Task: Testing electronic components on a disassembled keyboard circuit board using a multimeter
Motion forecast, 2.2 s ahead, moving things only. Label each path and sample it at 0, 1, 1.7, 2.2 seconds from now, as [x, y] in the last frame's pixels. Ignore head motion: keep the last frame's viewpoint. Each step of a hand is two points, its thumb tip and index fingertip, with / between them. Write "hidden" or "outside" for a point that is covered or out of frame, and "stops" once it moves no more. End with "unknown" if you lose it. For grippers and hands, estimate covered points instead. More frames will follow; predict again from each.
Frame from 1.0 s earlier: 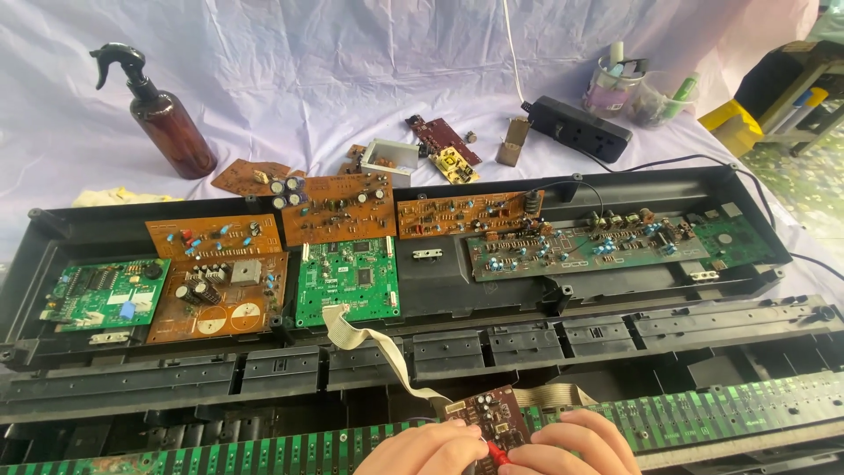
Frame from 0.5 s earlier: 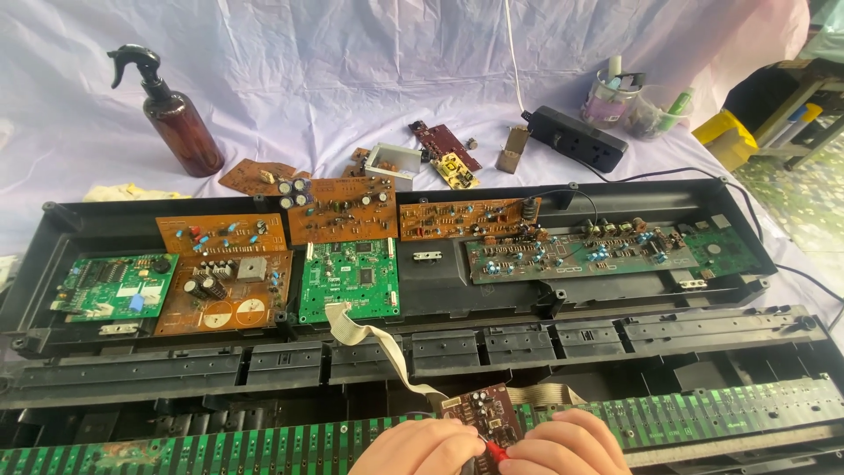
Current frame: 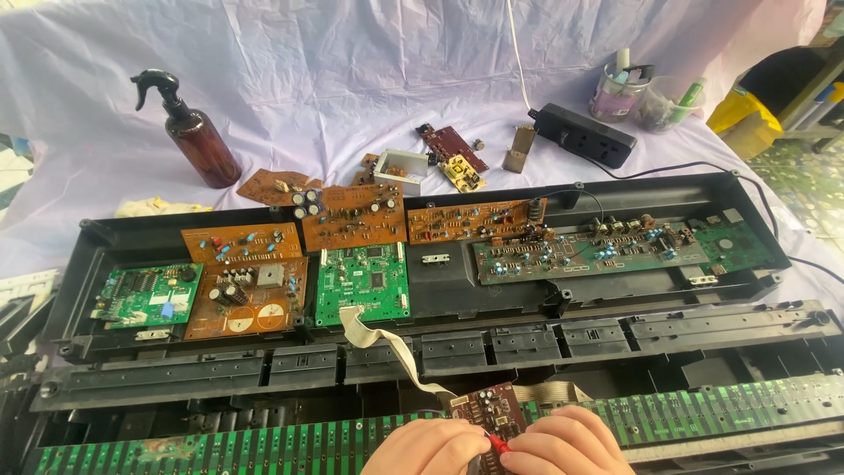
red multimeter probe: [498, 443] [504, 451] outside outside
black multimeter probe: [475, 466] outside outside outside
left hand: [482, 460]/[488, 440] [486, 464]/[489, 450] [495, 463]/[494, 460] outside/[494, 402]
right hand: [508, 473]/[499, 457] outside/[505, 461] outside/[506, 452] outside

